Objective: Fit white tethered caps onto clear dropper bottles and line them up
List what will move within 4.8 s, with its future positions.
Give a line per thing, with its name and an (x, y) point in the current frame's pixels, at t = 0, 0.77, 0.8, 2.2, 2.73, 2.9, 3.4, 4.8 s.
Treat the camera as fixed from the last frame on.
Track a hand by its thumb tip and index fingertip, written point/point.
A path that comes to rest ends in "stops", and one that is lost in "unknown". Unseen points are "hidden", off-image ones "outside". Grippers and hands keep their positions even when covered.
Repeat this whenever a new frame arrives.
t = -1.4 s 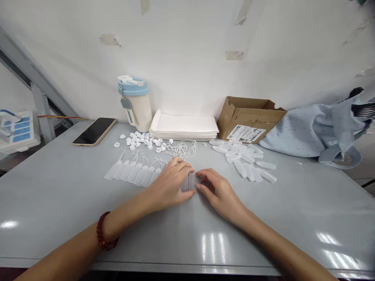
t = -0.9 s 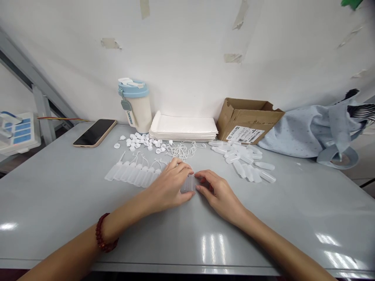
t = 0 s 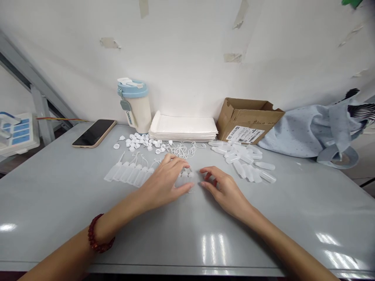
clear dropper bottle: (265, 165) (265, 165) (265, 165) (265, 165) (265, 165) (265, 165) (267, 164) (201, 177)
white tethered cap: hidden hidden hidden hidden hidden (168, 148) (173, 152) (196, 175)
left hand: (191, 183)/(191, 170) (181, 163)/(182, 166) (181, 163)/(182, 167) (166, 154)/(171, 131) (168, 157)/(172, 133) (168, 151)/(172, 139) (175, 153)/(174, 154) (195, 173)/(197, 173)
right hand: (205, 180)/(199, 173) (259, 157)/(253, 153) (260, 157)/(254, 153) (267, 157)/(262, 154) (266, 158)/(261, 154) (265, 158)/(259, 155) (275, 168)/(262, 161) (205, 184)/(197, 174)

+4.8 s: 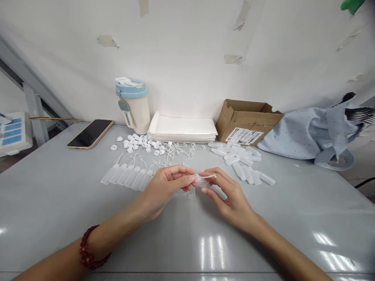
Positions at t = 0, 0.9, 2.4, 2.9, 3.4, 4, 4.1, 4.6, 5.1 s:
white tethered cap: (196, 178) (197, 178) (201, 172) stops
left hand: (195, 176)/(197, 175) (200, 181)/(204, 188) (200, 188)/(201, 165) (202, 191)/(205, 173) (201, 194)/(200, 178) (200, 194)/(200, 177) (201, 195)/(201, 177) (205, 196)/(203, 176) (202, 194)/(205, 177)

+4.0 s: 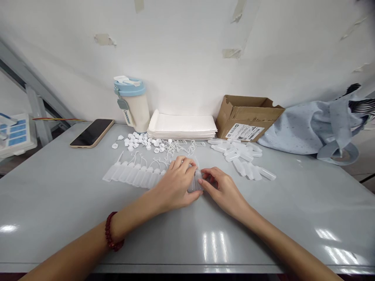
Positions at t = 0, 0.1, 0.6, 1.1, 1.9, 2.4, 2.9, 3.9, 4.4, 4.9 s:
left hand: (200, 190)/(200, 174) (201, 190)/(201, 174) (205, 192)/(203, 173) (202, 190)/(204, 173) (199, 190)/(201, 173) (162, 150)/(169, 152) (162, 156)/(171, 153) (163, 147)/(168, 135) (167, 149)/(173, 144) (168, 151)/(172, 152)
right hand: (201, 179)/(198, 176) (201, 179)/(199, 175) (204, 177)/(201, 172) (206, 178)/(202, 174) (204, 179)/(199, 175) (226, 161)/(223, 158) (232, 157)/(230, 156) (233, 156)/(232, 156) (238, 155)/(236, 155) (255, 158)/(251, 156)

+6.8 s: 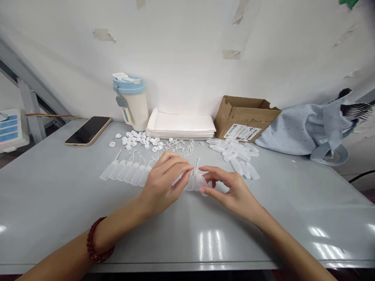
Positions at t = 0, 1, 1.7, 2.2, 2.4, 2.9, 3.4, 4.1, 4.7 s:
clear dropper bottle: (200, 184) (203, 183) (209, 172) (207, 174) (206, 175) (210, 175) (207, 180) (204, 181) (203, 181)
white tethered cap: (193, 170) (200, 172) (206, 163) (205, 164) (204, 166) (209, 164) (205, 171) (202, 172) (202, 172)
left hand: (188, 171)/(196, 172) (194, 176)/(199, 168) (188, 174)/(193, 159) (195, 179)/(204, 175) (203, 185)/(207, 166) (209, 180)/(213, 167) (206, 186)/(206, 173) (203, 186)/(199, 174) (203, 189)/(200, 173)
right hand: (201, 189)/(198, 171) (202, 184)/(198, 173) (209, 171)/(208, 165) (208, 172)/(207, 164) (207, 174)/(205, 166) (211, 167)/(209, 164) (210, 175)/(207, 180) (207, 176)/(200, 175) (208, 175)/(202, 171)

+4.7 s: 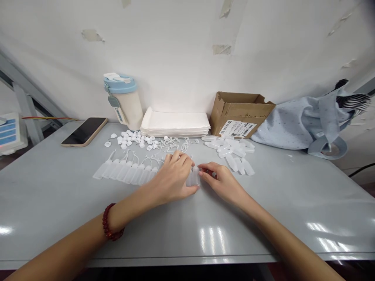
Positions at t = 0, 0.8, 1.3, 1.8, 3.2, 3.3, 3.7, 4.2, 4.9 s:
clear dropper bottle: (248, 167) (248, 167) (248, 167) (248, 167) (248, 167) (248, 167) (248, 167) (247, 168) (241, 146)
left hand: (196, 186)/(193, 170) (164, 149)/(169, 151) (160, 150)/(171, 149) (160, 144)/(171, 142) (165, 151)/(166, 153) (165, 149)/(167, 151) (163, 148)/(165, 149) (163, 151)/(164, 152) (163, 145)/(162, 145)
right hand: (201, 172)/(196, 168) (235, 153)/(229, 151) (239, 152)/(235, 150) (239, 153)/(234, 151) (238, 154)/(234, 152) (239, 156)/(235, 157) (254, 158)/(248, 157) (245, 162)/(247, 164) (240, 149)/(241, 148)

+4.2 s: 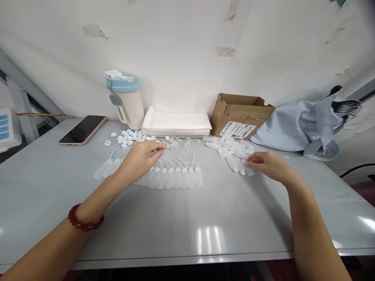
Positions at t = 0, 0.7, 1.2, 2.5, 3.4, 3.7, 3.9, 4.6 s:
clear dropper bottle: (248, 169) (245, 148) (193, 178) (202, 171) (204, 175) (204, 179) (202, 179) (199, 172)
white tethered cap: (162, 149) (163, 145) (189, 167) (199, 166) (199, 167) (198, 172) (196, 171) (200, 161)
left hand: (166, 151)/(166, 152) (166, 146)/(165, 146) (187, 167)/(191, 168) (191, 175)/(202, 170) (192, 176)/(200, 173) (200, 176)/(194, 176) (197, 174)/(187, 173) (191, 173)/(199, 158)
right hand: (245, 163)/(247, 165) (241, 150)/(242, 149) (193, 184)/(188, 176) (202, 173)/(201, 164) (201, 175)/(203, 171) (200, 179)/(201, 176) (193, 184)/(201, 174) (200, 174)/(200, 161)

